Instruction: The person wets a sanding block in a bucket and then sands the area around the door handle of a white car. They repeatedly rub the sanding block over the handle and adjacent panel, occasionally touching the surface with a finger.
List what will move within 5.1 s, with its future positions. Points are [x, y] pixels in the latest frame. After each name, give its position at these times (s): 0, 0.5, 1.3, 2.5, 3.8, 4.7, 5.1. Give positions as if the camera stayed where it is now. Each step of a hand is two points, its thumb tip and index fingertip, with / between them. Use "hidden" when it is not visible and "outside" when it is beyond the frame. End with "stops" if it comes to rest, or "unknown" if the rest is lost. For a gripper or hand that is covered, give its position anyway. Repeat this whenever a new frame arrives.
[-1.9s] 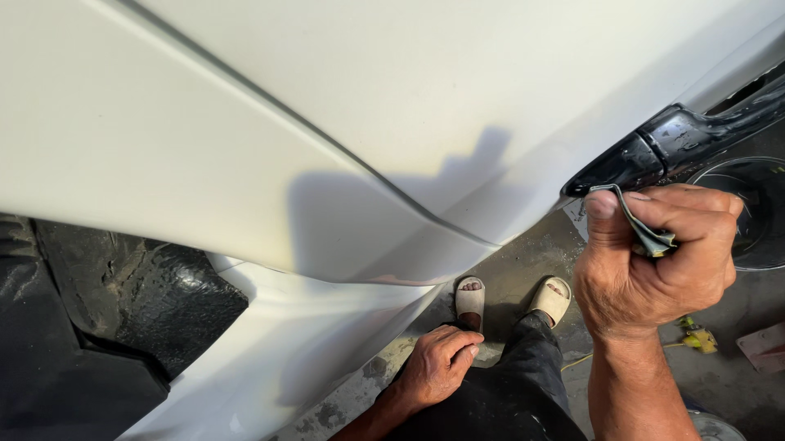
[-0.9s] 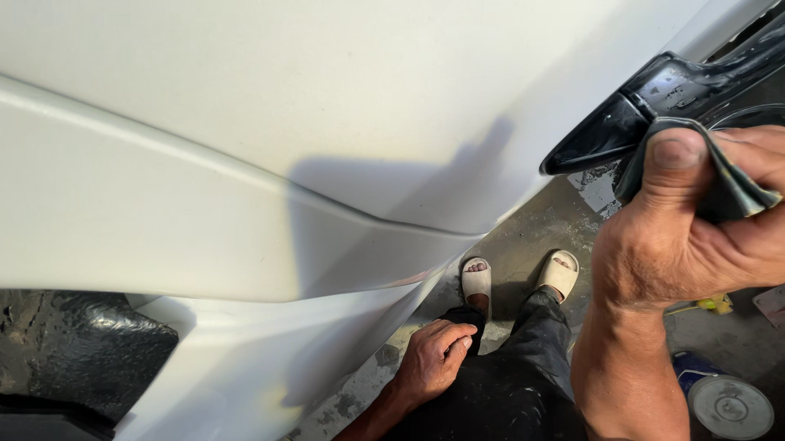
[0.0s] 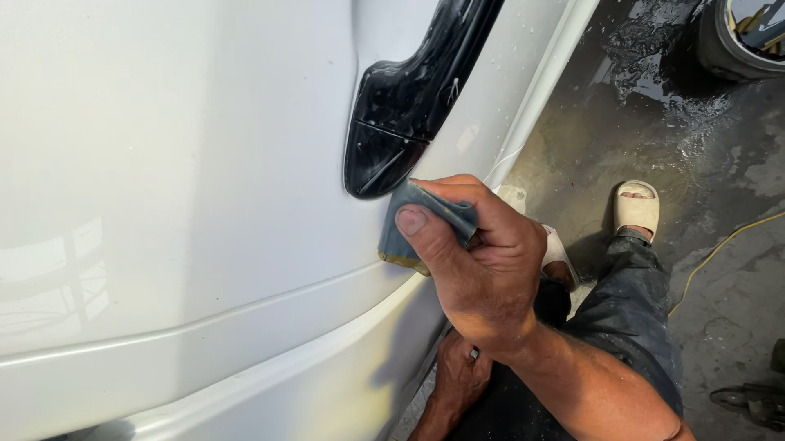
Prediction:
gray sandpaper-wrapped sanding block: [426, 225] [428, 202] [436, 195] [492, 94] outside outside outside
left hand: [496, 337]/[493, 334] [494, 339]/[495, 336] [496, 338]/[497, 339] [509, 325]/[510, 313] [566, 300]/[566, 288] [610, 259]/[603, 243] [622, 242]/[616, 227]
right hand: [416, 206]/[411, 196] [420, 190]/[412, 187] [422, 183]/[421, 184] [490, 29]/[480, 34] outside outside outside

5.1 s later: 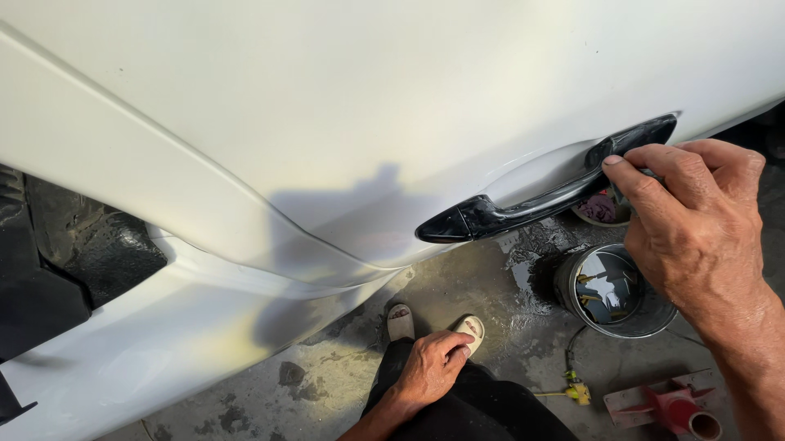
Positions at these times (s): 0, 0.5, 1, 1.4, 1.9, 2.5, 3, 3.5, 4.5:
gray sandpaper-wrapped sanding block: [645, 175] [641, 179] [636, 182] [546, 226] [541, 241] [481, 251] [484, 256] [533, 229] [470, 263]
left hand: [468, 350]/[470, 339] [470, 347]/[473, 337] [456, 347]/[459, 337] [453, 347]/[457, 337] [453, 343]/[457, 333] [456, 341]/[459, 333] [464, 339]/[466, 330] [474, 296]/[451, 251] [480, 300]/[463, 261]
right hand: [661, 183]/[619, 159] [685, 171]/[639, 149] [658, 187]/[622, 169] [583, 233]/[537, 206] [570, 233]/[524, 208] [508, 245]/[468, 220] [505, 246]/[453, 220] [568, 224]/[522, 214] [506, 265]/[473, 251]

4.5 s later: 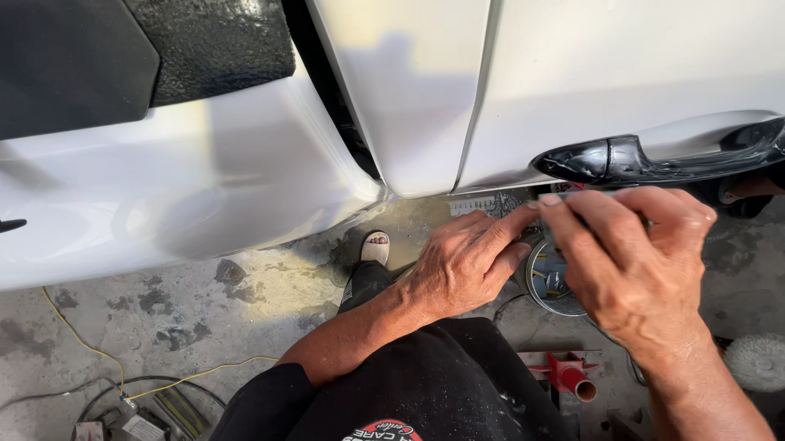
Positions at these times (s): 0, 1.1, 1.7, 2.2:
gray sandpaper-wrapped sanding block: [546, 208] [629, 199] [633, 203] [608, 209]
left hand: [524, 249]/[533, 204] [462, 270]/[483, 228] [441, 283]/[463, 249] [422, 282]/[448, 254]
right hand: [582, 221]/[562, 197] [623, 183]/[618, 197] stops

